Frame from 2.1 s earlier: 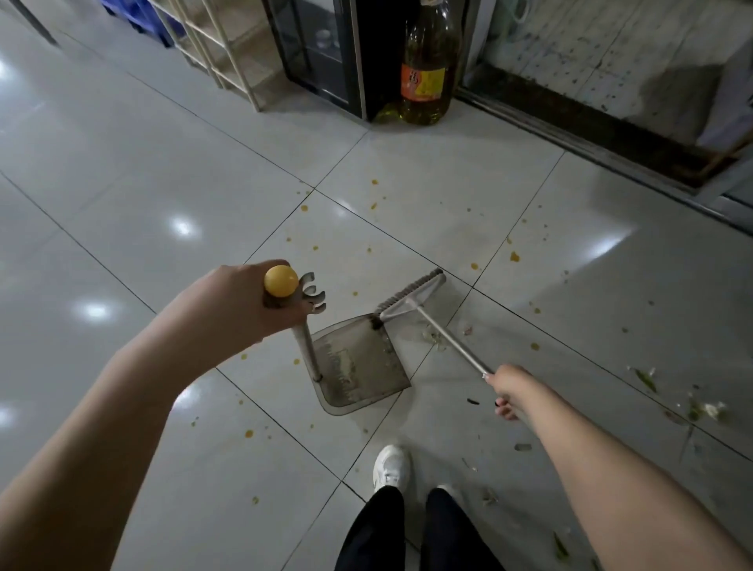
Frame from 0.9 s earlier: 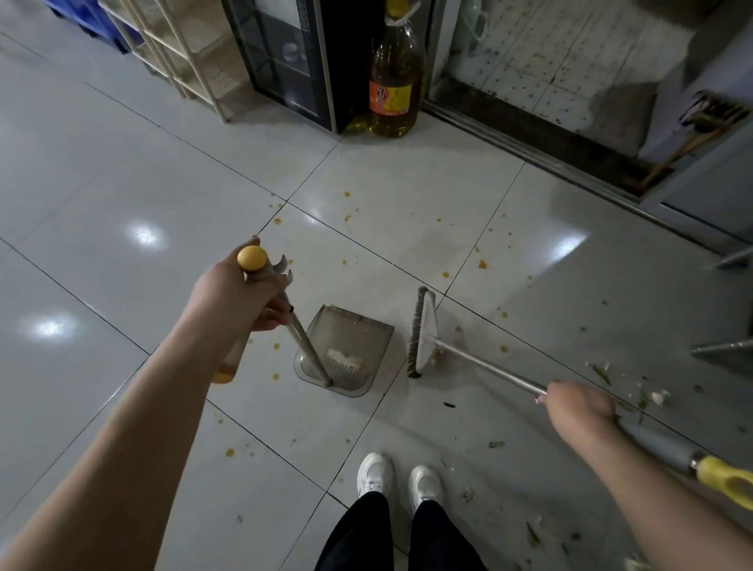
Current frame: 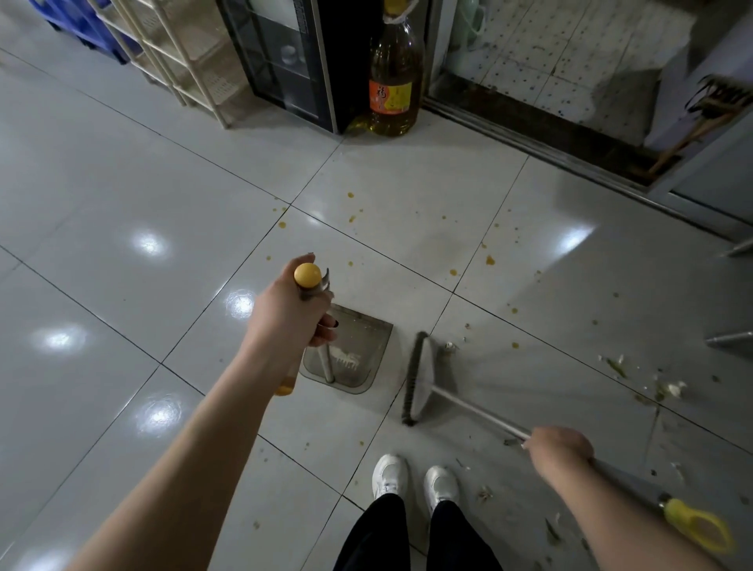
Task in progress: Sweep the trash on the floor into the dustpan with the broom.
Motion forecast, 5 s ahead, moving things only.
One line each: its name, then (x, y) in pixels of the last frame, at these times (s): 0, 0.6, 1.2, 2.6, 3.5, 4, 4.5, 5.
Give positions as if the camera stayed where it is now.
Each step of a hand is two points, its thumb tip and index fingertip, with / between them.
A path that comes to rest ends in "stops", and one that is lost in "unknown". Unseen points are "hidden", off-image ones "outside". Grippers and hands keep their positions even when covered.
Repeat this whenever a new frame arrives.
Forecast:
gray long-handled dustpan: (346, 348) (408, 349) (527, 349) (593, 379) outside outside outside outside
broom with yellow-tipped handle: (476, 410) (486, 375) (605, 422) (560, 482) outside outside outside outside
bunch of vegetable scraps: (552, 532) (552, 532) (552, 532) (552, 532) (552, 532) (567, 557) outside outside
left hand: (322, 293)/(317, 254) (381, 299)/(385, 262) (503, 285)/(505, 258) (591, 302)/(616, 274) (582, 545)/(609, 525) outside outside outside
right hand: (525, 438)/(535, 437) (537, 405)/(545, 408) (676, 461)/(692, 480) (614, 542)/(621, 553) outside outside outside outside

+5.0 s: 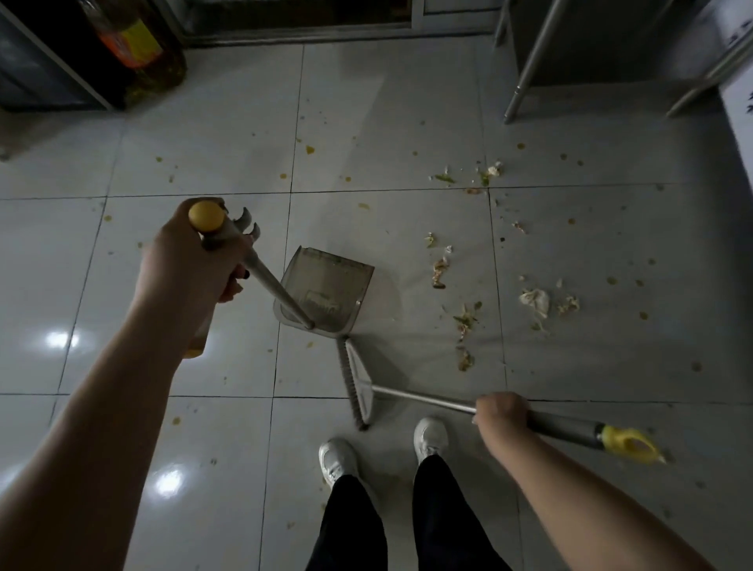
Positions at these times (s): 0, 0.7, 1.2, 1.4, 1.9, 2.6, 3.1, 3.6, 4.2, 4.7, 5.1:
gray long-handled dustpan: (320, 292) (319, 323) (339, 316) (353, 313) (384, 301) (398, 297) (405, 268) (355, 151) (340, 3) outside outside
broom with yellow-tipped handle: (426, 399) (471, 387) (510, 364) (508, 351) (471, 384) (518, 348) (552, 310) (500, 209) (474, 105) (455, 82) (446, 64)
bunch of vegetable scraps: (465, 330) (465, 330) (473, 338) (485, 331) (485, 331) (485, 331) (481, 333) (474, 324) stops
left hand: (242, 230)/(229, 205) (223, 255)/(207, 231) (255, 256)/(239, 231) (270, 251)/(256, 225) (291, 237)/(278, 211) (316, 230)/(307, 204) (328, 198)/(320, 174) (315, 73)/(309, 46) outside outside outside
right hand: (482, 411)/(487, 407) (533, 404)/(547, 403) (577, 381)/(579, 379) (564, 365)/(576, 368) (535, 393)/(536, 390) (588, 364)/(595, 364) (619, 314)/(622, 312) (560, 216)/(573, 209) (519, 128)/(529, 142) (472, 120)/(469, 124) (434, 110)/(433, 103)

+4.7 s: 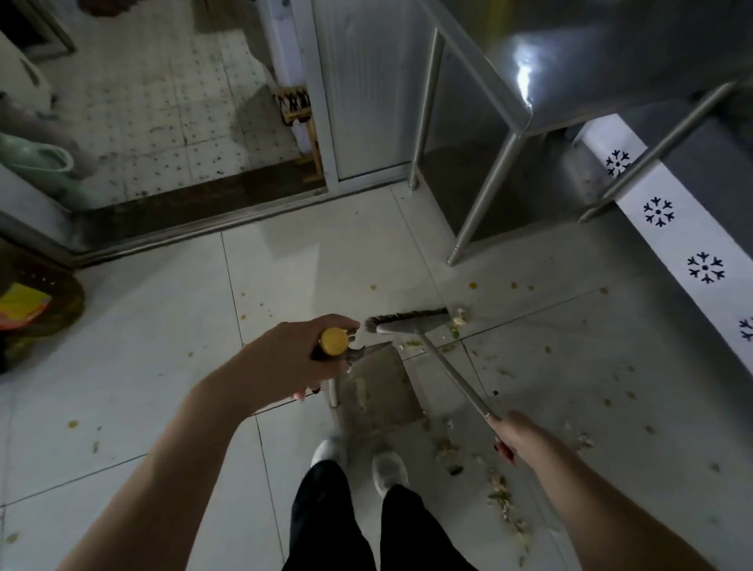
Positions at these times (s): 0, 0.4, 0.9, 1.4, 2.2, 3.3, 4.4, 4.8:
gray long-handled dustpan: (372, 389) (330, 340) (339, 296) (362, 287) (359, 271) (393, 266) (359, 313) (451, 357)
broom with yellow-tipped handle: (452, 372) (440, 365) (441, 354) (439, 326) (449, 338) (472, 380) (475, 408) (522, 415)
left hand: (353, 364)/(365, 328) (321, 319)/(344, 316) (320, 252)/(337, 267) (352, 230)/(379, 242) (391, 198)/(382, 197) (443, 219)/(425, 222) (451, 265)/(436, 264) (520, 301)/(510, 303)
right hand: (490, 420)/(497, 443) (454, 438)/(458, 450) (459, 409)/(455, 424) (453, 371)/(449, 382) (464, 394)/(459, 409) (493, 443)/(494, 463) (502, 470)/(504, 480) (550, 468)/(548, 475)

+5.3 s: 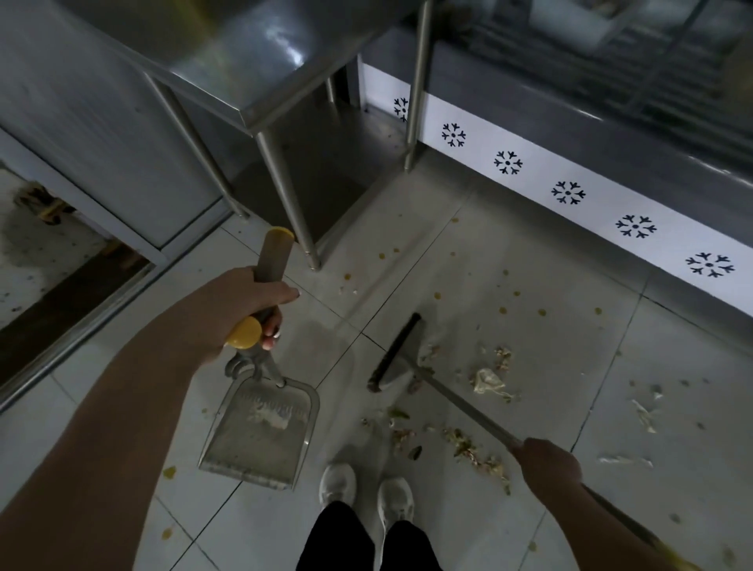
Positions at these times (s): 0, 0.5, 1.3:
gray long-handled dustpan: (262, 425) (233, 336) (263, 307)
broom with yellow-tipped handle: (459, 403) (345, 325) (376, 322)
left hand: (297, 292)/(274, 315) (259, 251)/(237, 269) (296, 221)/(278, 228)
right hand: (511, 441)/(519, 450) (390, 348)/(397, 345) (415, 356)/(420, 358)

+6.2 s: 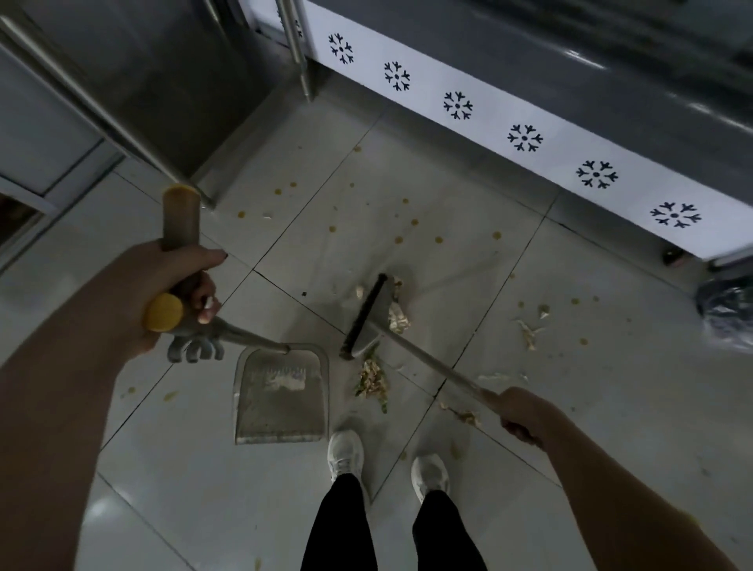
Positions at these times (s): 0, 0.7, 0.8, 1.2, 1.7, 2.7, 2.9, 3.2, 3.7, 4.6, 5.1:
gray long-handled dustpan: (281, 389) (318, 363) (296, 350) (86, 211) (16, 154) (77, 165) (97, 182) (107, 196) (99, 186) (121, 199) (137, 229)
broom with yellow-tipped handle: (428, 359) (442, 334) (416, 318) (264, 233) (232, 215) (289, 239) (316, 256) (281, 242) (267, 234) (325, 273) (339, 286)
left hand: (219, 264)/(203, 286) (263, 235)/(247, 267) (235, 222)/(215, 255) (56, 123)/(11, 140) (4, 91)/outside (101, 99)/(68, 112) (130, 108)/(97, 117) (136, 123)/(103, 129) (130, 119)/(102, 128) (174, 127)/(147, 132) (208, 125)/(184, 127)
right hand: (482, 385)/(504, 425) (496, 361)/(519, 393) (472, 346)/(492, 377) (307, 257)/(315, 274) (266, 233)/(272, 250) (317, 266)/(320, 282) (347, 292)/(351, 312) (305, 277)/(314, 292) (298, 270)/(298, 280) (350, 307)/(351, 324) (368, 328)/(369, 352)

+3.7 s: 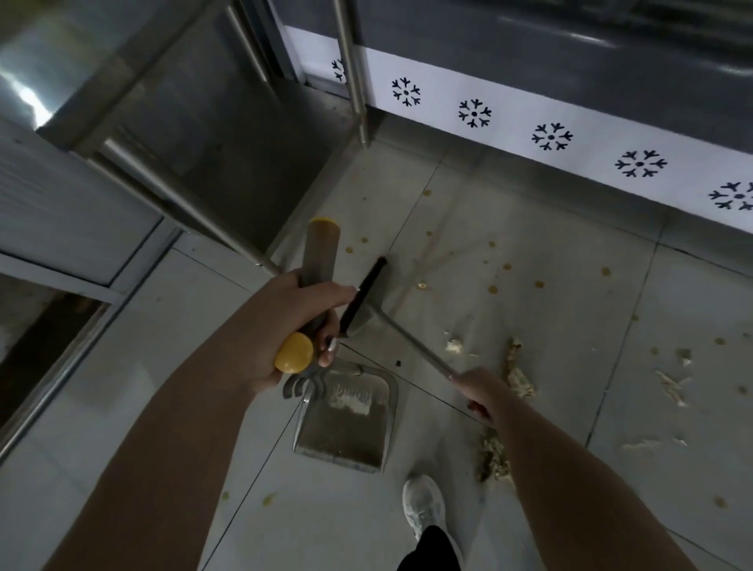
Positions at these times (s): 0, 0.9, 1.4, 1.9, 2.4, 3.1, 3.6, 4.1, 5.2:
gray long-handled dustpan: (346, 412) (381, 429) (478, 527) outside outside hidden hidden hidden hidden
broom with yellow-tipped handle: (407, 337) (496, 384) (538, 412) (668, 474) (660, 495) outside outside outside outside
crumpled white scrap: (520, 381) (520, 381) (520, 381) (525, 383) (552, 394) stops
bunch of vegetable scraps: (494, 459) (494, 459) (494, 459) (494, 459) (494, 459) (553, 513) (595, 504) outside outside
left hand: (360, 294)/(333, 320) (423, 298)/(399, 318) (541, 323)/(523, 341) (748, 455)/outside outside outside unknown
right hand: (454, 379)/(462, 395) (543, 431)/(560, 460) (597, 472)/(621, 516) (735, 520)/outside (747, 542)/outside outside outside outside outside

